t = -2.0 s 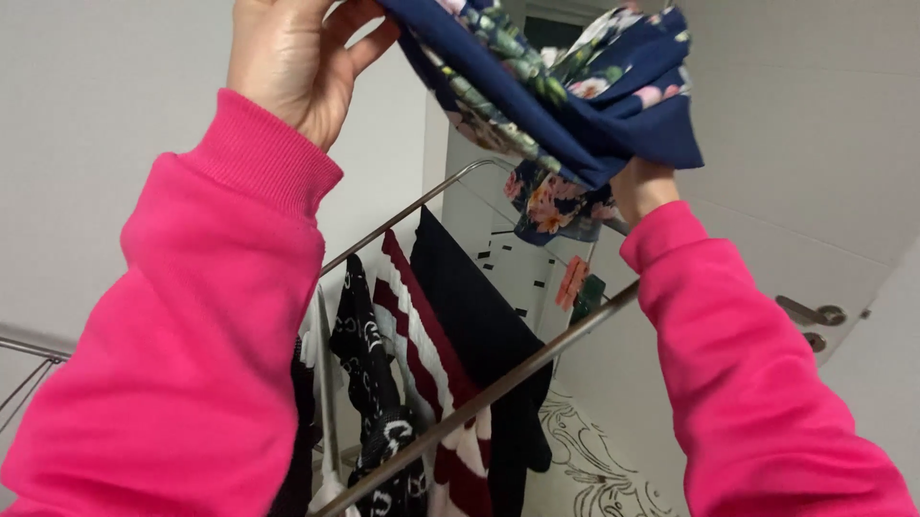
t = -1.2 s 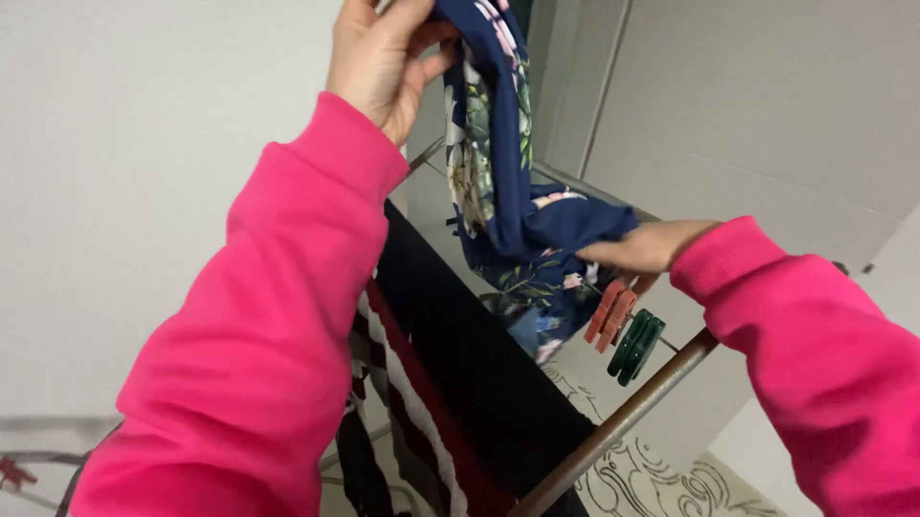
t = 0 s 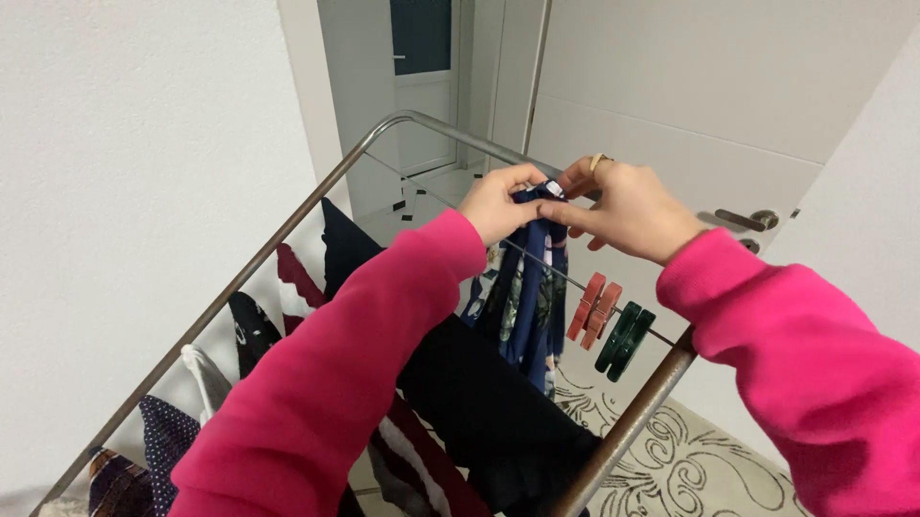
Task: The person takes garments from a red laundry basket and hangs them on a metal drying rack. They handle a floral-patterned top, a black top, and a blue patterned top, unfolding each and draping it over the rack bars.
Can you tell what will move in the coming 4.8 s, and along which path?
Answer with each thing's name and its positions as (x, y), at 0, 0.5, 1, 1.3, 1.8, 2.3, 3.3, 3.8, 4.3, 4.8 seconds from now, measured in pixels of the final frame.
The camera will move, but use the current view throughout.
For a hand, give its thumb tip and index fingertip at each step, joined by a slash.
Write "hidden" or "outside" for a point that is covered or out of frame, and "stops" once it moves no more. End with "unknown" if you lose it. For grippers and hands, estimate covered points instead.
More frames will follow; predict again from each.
navy floral top: (525, 294) (547, 294) (544, 252) (551, 253) (562, 214) (510, 237) (478, 305) (487, 303) (520, 288) (538, 289)
left hand: (555, 211)/(554, 191) (539, 178)/(530, 171) (391, 67)/(397, 70) (357, 51)/(367, 55) outside outside (214, 219)/(227, 228) (259, 232)/(264, 236) (373, 187)/(386, 183) (436, 222)/(442, 218)
right hand: (543, 214)/(557, 194) (608, 167)/(611, 168) (763, 121)/(766, 133) (806, 89)/(813, 91) unknown

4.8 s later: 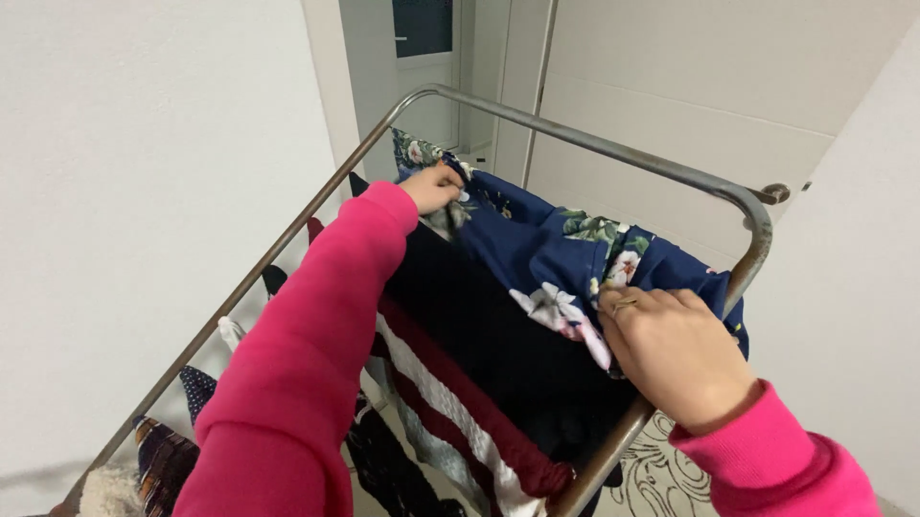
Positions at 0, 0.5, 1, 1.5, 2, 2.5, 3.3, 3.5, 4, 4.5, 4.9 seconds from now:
navy floral top: (563, 251) (559, 249) (563, 265) (559, 284) (541, 278) (537, 280) (521, 258) (511, 269) (507, 247) (523, 278) (504, 257)
left hand: (458, 192)/(463, 189) (471, 239)/(443, 239) (565, 206)/(532, 228) (647, 227)/(609, 251) (652, 221)/(588, 248) (644, 218)/(632, 229) (592, 195)/(618, 170) (549, 247)/(583, 245) (612, 303)/(629, 294) (613, 272)/(652, 267) (609, 360)/(641, 341)
right hand: (603, 315)/(612, 315) (601, 307)/(581, 286) (724, 285)/(711, 267) (691, 279)/(680, 270) (722, 294)/(673, 271) (628, 275)/(614, 252) (666, 242)/(666, 218) (665, 263)/(666, 243) (628, 270)/(584, 254) (624, 273)/(619, 240) (639, 263)/(649, 256)

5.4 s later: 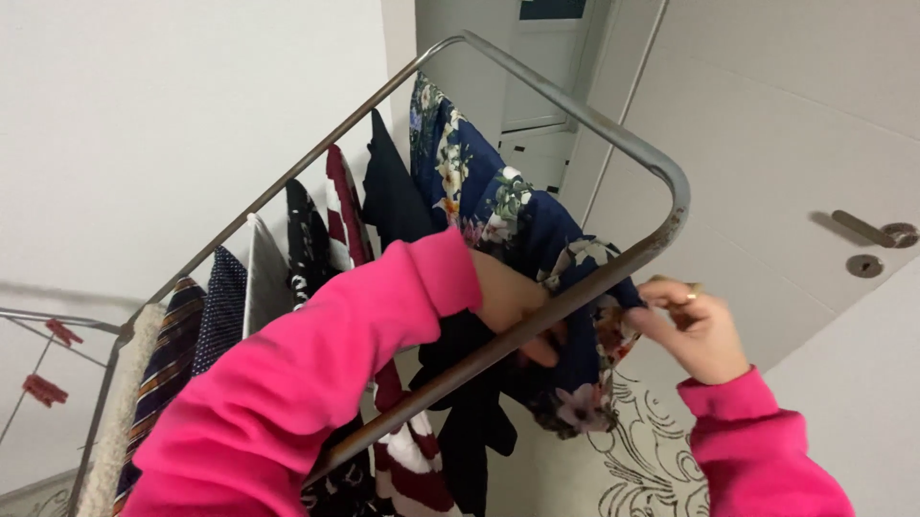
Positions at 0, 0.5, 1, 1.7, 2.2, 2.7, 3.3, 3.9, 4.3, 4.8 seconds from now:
navy floral top: (520, 237) (523, 247) (523, 247) (508, 239) (500, 230) (499, 234) (510, 240) (525, 255) (520, 257) (508, 235)
left hand: (557, 373)/(564, 350) (455, 181)/(472, 188) (391, 83)/(402, 85) (383, 54)/(383, 59) (404, 80)/(405, 88) (336, 68)/(345, 75) (436, 70)/(424, 89) (425, 78)/(418, 87) (431, 67)/(414, 49) (455, 112)/(467, 111)
right hand: (626, 313)/(630, 297) (670, 249)/(667, 286) (573, 183)/(568, 212) (541, 170)/(536, 201) (491, 139)/(485, 130) (480, 138)/(468, 132) (516, 146)/(508, 143) (575, 223)/(560, 217) (593, 243)/(574, 241) (606, 278)/(584, 260)

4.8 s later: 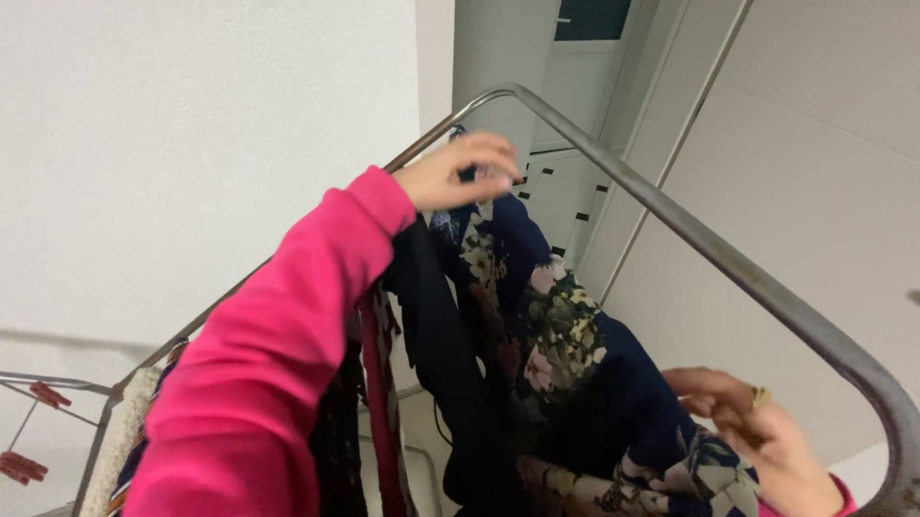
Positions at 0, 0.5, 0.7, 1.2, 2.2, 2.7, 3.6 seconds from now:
navy floral top: (563, 337) (561, 327) (564, 338) (589, 365) (616, 449) (616, 449) hidden
left hand: (505, 186)/(519, 181) (490, 181)/(510, 189) (512, 202)/(539, 188) (559, 297)/(575, 285) outside outside unknown
right hand: (701, 421)/(663, 381) (705, 447)/(698, 428) (727, 504)/(710, 435) (665, 503)/(703, 408) (742, 516)/(739, 514) outside outside

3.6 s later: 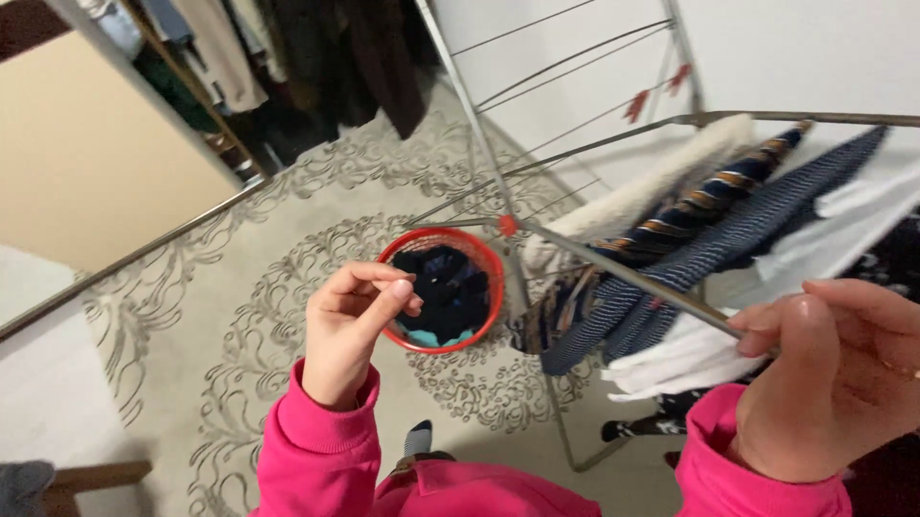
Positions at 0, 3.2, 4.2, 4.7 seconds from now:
black top: (438, 287) (416, 296) (404, 285) (407, 298)
left hand: (405, 288)/(402, 282) (367, 386)/(375, 347) (384, 204)/(394, 217) (426, 208)/(422, 225)
right hand: (805, 302)/(815, 293) (430, 299)/(442, 297) (405, 214)/(409, 196) (405, 228)/(405, 168)

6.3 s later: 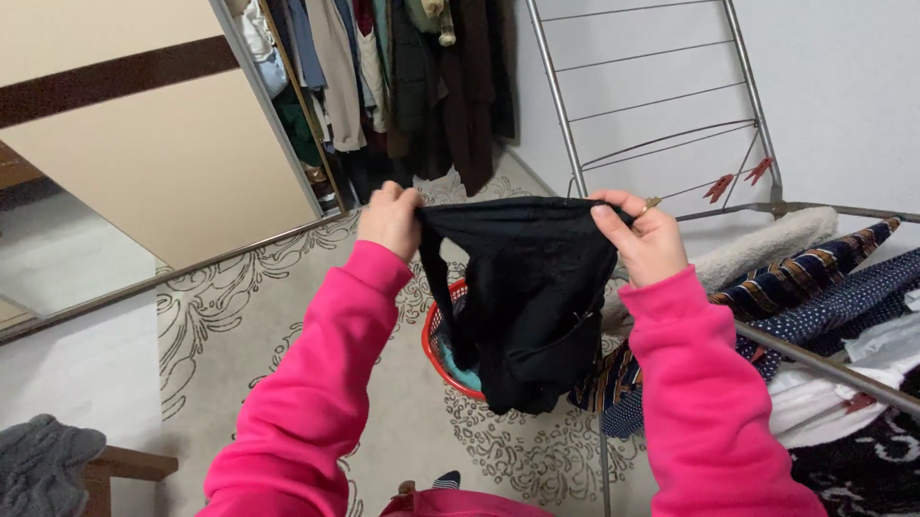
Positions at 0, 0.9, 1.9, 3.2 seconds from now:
black top: (529, 302) (514, 329) (485, 251) (465, 263)
left hand: (412, 221)/(416, 208) (589, 224)/(570, 242) (438, 56)/(439, 83) (325, 159)/(326, 157)
right hand: (593, 210)/(590, 196) (590, 219)/(578, 212) (624, 254)/(621, 251) (616, 163)/(614, 147)

